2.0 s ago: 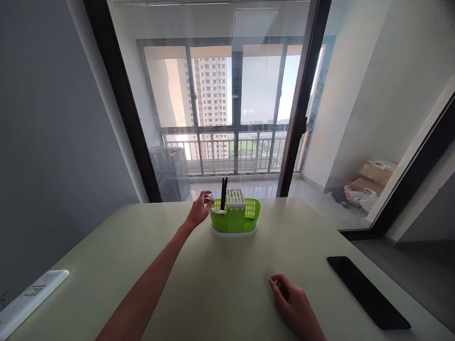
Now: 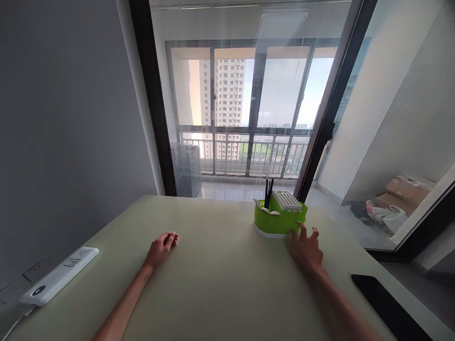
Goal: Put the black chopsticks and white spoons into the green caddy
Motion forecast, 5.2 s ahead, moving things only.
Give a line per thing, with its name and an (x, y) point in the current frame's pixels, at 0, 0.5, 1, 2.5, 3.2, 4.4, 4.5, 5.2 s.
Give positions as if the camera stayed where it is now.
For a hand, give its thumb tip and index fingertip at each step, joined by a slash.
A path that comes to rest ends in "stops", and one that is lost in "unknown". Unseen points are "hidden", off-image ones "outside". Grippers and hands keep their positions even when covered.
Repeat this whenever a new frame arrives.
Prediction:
green utensil caddy: (279, 217) (297, 216) stops
right hand: (296, 230)/(300, 224) (309, 230)/(318, 224) (307, 247)/(315, 235) (291, 251)/(287, 251) stops

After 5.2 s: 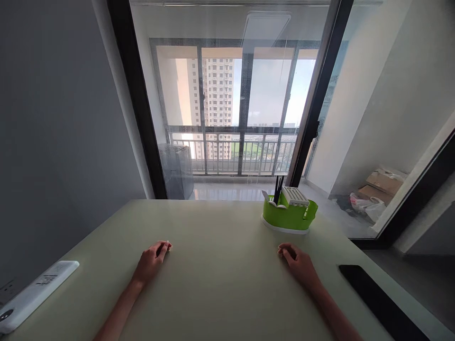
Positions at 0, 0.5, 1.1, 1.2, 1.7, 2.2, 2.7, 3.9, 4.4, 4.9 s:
green utensil caddy: (289, 213) (289, 213) (289, 213) (289, 213) (289, 213) (289, 213) (289, 213) (289, 213) (286, 214) (259, 216)
right hand: (283, 249)/(279, 249) (283, 249)/(279, 249) (284, 249)/(279, 249) (284, 249)/(279, 249) (284, 250)/(279, 249) (284, 250)/(279, 249) (284, 250)/(279, 249) (299, 234)/(310, 220) (292, 233)/(298, 218) (265, 244)/(266, 223)

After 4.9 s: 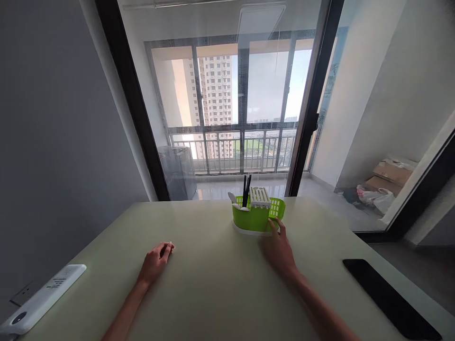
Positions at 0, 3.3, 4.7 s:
green utensil caddy: (258, 214) (234, 224) (234, 224)
bunch of white spoons: (237, 203) (237, 203) (220, 217)
right hand: (265, 242)/(266, 220) (251, 263)/(246, 266) (251, 263)/(244, 265)

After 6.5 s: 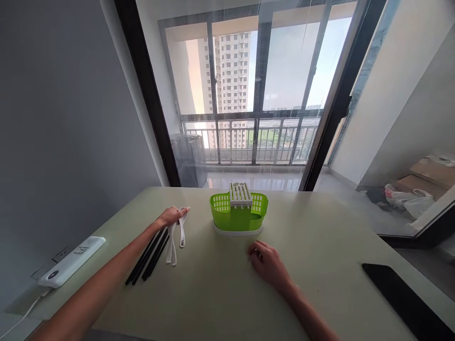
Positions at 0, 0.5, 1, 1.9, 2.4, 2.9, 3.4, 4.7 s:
green utensil caddy: (239, 212) (239, 212) (239, 212) (240, 209) (209, 199) (191, 198) stops
bunch of white spoons: (176, 237) (179, 244) (178, 251) (178, 246) stops
left hand: (193, 210)/(179, 221) (197, 219)/(185, 231) (196, 222)/(188, 229) (252, 216)/(248, 200) (212, 197)/(214, 188) (190, 196)/(192, 187) (247, 250)/(249, 257) (237, 227)/(237, 241)
right hand: (256, 255)/(250, 257) (257, 254)/(250, 258) (257, 255)/(250, 258) (256, 255)/(250, 258) (256, 256)/(250, 259) (255, 256)/(250, 259) (253, 256)/(250, 261) (245, 241)/(243, 247)

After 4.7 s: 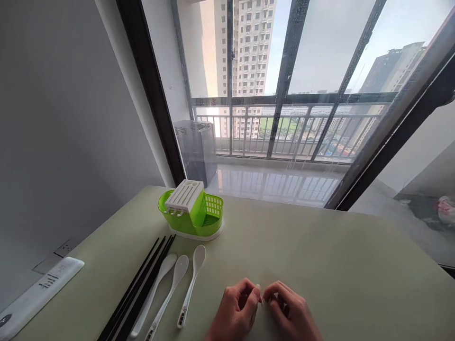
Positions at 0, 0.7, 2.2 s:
left hand: (263, 288)/(260, 307) (232, 285)/(232, 299) (138, 283)/(135, 268)
right hand: (270, 299)/(266, 307) (271, 304)/(266, 308) (277, 307)/(269, 305)

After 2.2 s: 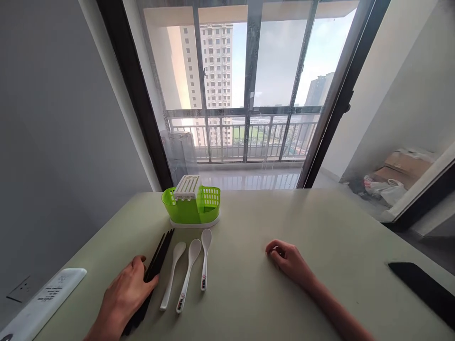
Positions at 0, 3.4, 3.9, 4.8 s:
bunch of black chopsticks: (152, 275) (153, 249) (256, 236) (252, 253)
left hand: (153, 272)/(146, 262) (163, 237)/(163, 245) unknown
right hand: (274, 254)/(268, 256) (295, 301)/(289, 306) (248, 247)/(244, 217) (242, 222)/(245, 241)

